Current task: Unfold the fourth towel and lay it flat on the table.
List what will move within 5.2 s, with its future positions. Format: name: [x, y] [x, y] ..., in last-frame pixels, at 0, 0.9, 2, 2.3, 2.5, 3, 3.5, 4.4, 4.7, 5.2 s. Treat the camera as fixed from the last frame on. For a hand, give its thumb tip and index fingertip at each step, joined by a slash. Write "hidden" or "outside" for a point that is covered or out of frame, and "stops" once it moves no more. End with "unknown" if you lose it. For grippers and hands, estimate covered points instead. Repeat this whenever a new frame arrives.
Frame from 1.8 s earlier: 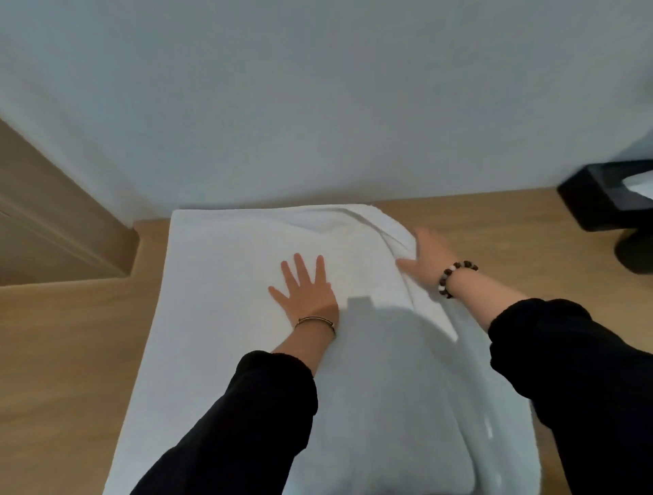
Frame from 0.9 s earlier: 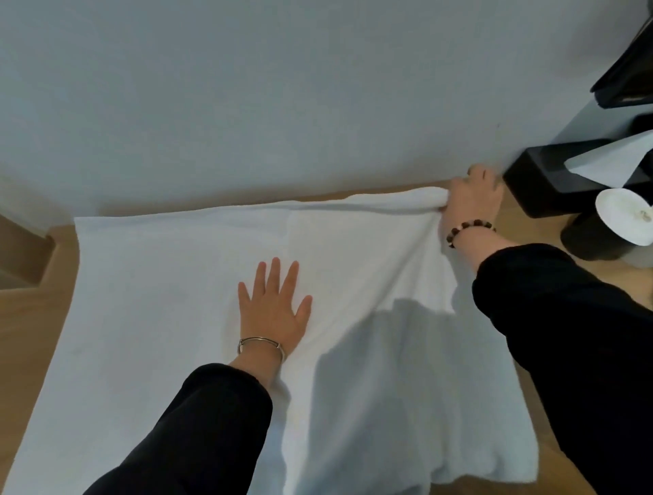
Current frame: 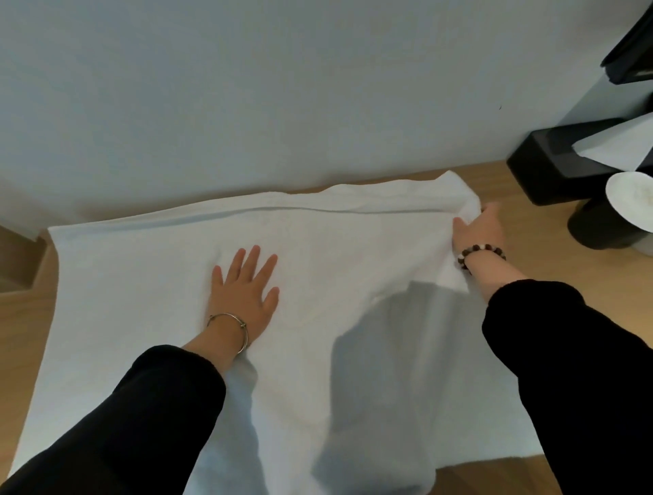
white towel: [281, 332] [262, 340] [274, 328] [283, 321] [287, 319] [299, 316] [291, 327] [297, 345] [296, 345] [304, 349]
left hand: [272, 287]/[270, 253] [330, 317]/[317, 280] [428, 401]/[447, 360] [430, 405]/[443, 355] [431, 405]/[446, 356] [427, 406]/[444, 358] [413, 384]/[436, 350] [268, 376]/[265, 360] [242, 372]/[256, 364] [104, 397]/[71, 371]
right hand: [458, 218]/[477, 215] [544, 318]/[540, 340] [567, 353]/[570, 370] [596, 384]/[603, 400] [554, 418]/[521, 440] [571, 427]/[577, 457] [498, 384]/[525, 357] [362, 355]/[373, 319] [362, 356]/[373, 319] [219, 384]/[229, 340]

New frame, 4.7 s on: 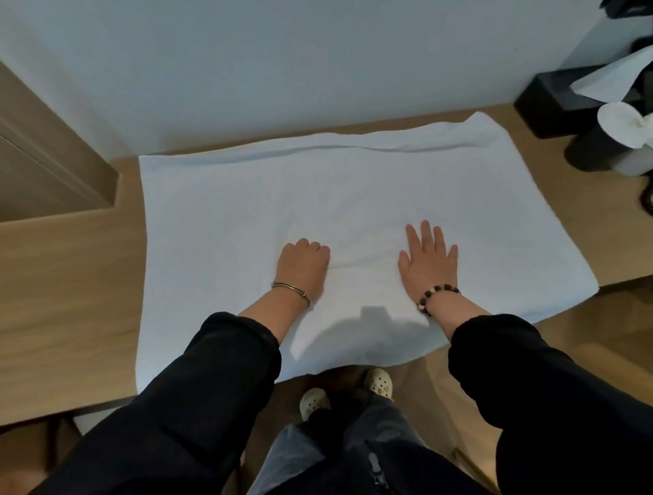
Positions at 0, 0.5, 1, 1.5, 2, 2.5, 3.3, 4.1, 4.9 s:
white towel: [352, 245] [364, 242] [346, 253] [347, 255] [334, 251] [317, 260] [354, 241] [351, 229] [355, 222]
left hand: [310, 265]/[320, 261] [200, 284]/[170, 265] [156, 299]/[159, 312] [147, 312]/[166, 316] [150, 308]/[147, 325] [164, 362]/[161, 383] [301, 243]/[288, 217] [354, 184]/[336, 156] [360, 186]/[344, 161]
right hand: [406, 252]/[412, 225] [293, 274]/[297, 242] [291, 275]/[295, 241] [282, 274]/[286, 241] [264, 283]/[267, 249] [268, 281]/[269, 248] [353, 218]/[350, 196] [371, 137]/[370, 136] [379, 149]/[387, 141]

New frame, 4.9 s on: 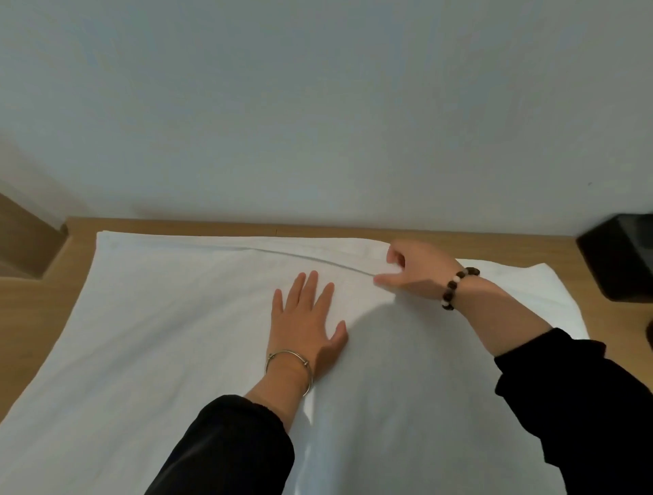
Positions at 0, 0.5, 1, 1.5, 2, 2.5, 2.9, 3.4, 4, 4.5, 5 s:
white towel: [321, 367] [327, 355] [349, 348] [352, 346] [348, 352] [332, 344] [307, 335] [302, 332] [310, 338] [276, 338] [265, 341]
left hand: [340, 317]/[329, 275] [369, 278]/[370, 244] [369, 277]/[368, 242] [367, 276]/[365, 241] [367, 273]/[364, 240] [243, 252]/[246, 249] [238, 241]/[236, 233] [255, 254]/[259, 234] [203, 276]/[198, 243] [155, 269]/[154, 237] [191, 315]/[190, 280]
right hand: [377, 274]/[391, 264] [453, 257]/[495, 265] [529, 236]/[533, 243] [546, 234]/[547, 257] [420, 273]/[429, 245] [335, 249]/[331, 231] [320, 240]/[322, 240] [323, 237]/[324, 240] [337, 261]/[350, 235] [220, 275]/[230, 243] [223, 273]/[230, 240]

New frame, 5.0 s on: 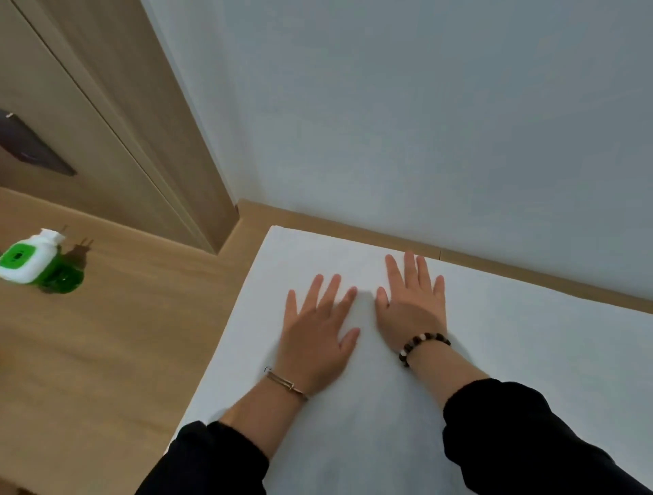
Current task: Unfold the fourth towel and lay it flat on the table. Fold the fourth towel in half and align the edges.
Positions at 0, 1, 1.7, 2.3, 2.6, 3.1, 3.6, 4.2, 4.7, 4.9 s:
white towel: [428, 373] [473, 438] [478, 448] [455, 427] [476, 445] [490, 472] [499, 477] outside outside [375, 486]
left hand: [356, 325]/[352, 287] [363, 349]/[356, 309] [533, 475]/[522, 415] [553, 456]/[546, 395] [552, 455]/[544, 395] outside/[588, 456] outside outside/[203, 449] outside outside
right hand: [382, 287]/[391, 254] [537, 367]/[541, 331] outside/[559, 440] outside [601, 460]/[596, 409] outside outside [316, 494]/[319, 431] [191, 467]/[163, 448] [200, 460]/[189, 439]

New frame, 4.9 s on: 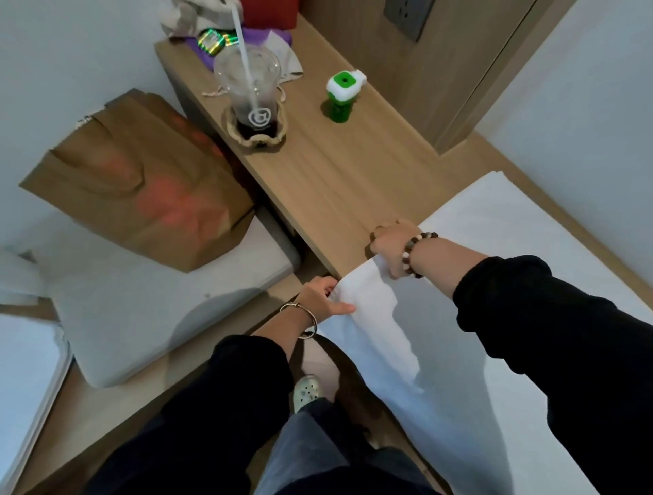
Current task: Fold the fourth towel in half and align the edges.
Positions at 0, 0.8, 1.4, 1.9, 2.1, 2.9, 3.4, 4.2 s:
white towel: [505, 342] [573, 443] outside [617, 475] [593, 450] [571, 437] [586, 350] [586, 368]
left hand: [353, 306]/[341, 290] [370, 375]/[370, 348] outside/[522, 491] [454, 439]/[419, 392] [440, 437]/[419, 398] [455, 288]/[438, 272] [590, 221]/[602, 195] [523, 256]/[510, 258]
right hand: [389, 267]/[380, 254] [537, 280]/[523, 270] [642, 457]/[618, 441] [555, 393]/[523, 363] [510, 376]/[491, 353] outside outside outside/[631, 345]

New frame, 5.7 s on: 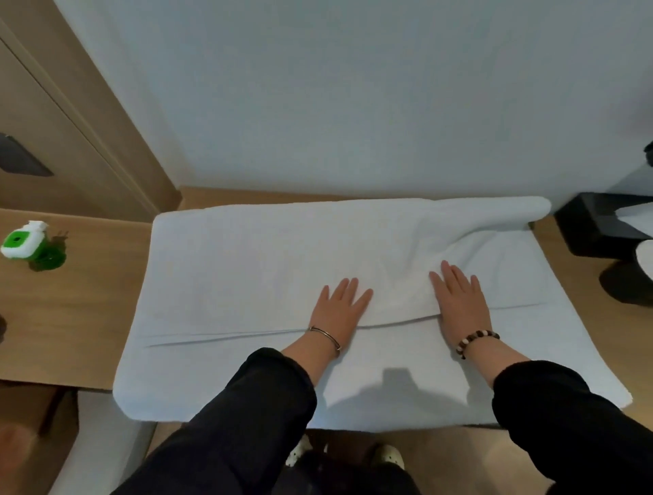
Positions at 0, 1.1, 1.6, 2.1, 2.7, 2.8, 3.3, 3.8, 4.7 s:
white towel: [357, 306] [371, 309] [372, 311] [378, 321] [373, 317] [373, 312] [372, 282] [361, 297] [354, 307]
left hand: [339, 317]/[366, 283] [386, 337]/[393, 331] [268, 307]/[272, 308] [256, 367]/[256, 373] [324, 378]/[311, 339] [322, 369]/[315, 332] [271, 321]/[293, 289] [236, 338]/[270, 321] [130, 351]/[154, 354]
right hand: [456, 304]/[437, 266] [545, 351]/[543, 316] [473, 324]/[466, 327] [499, 357]/[501, 358] [412, 373]/[425, 333] [411, 366]/[424, 327] [429, 326]/[420, 290] [464, 340]/[438, 319] [342, 362]/[306, 324]

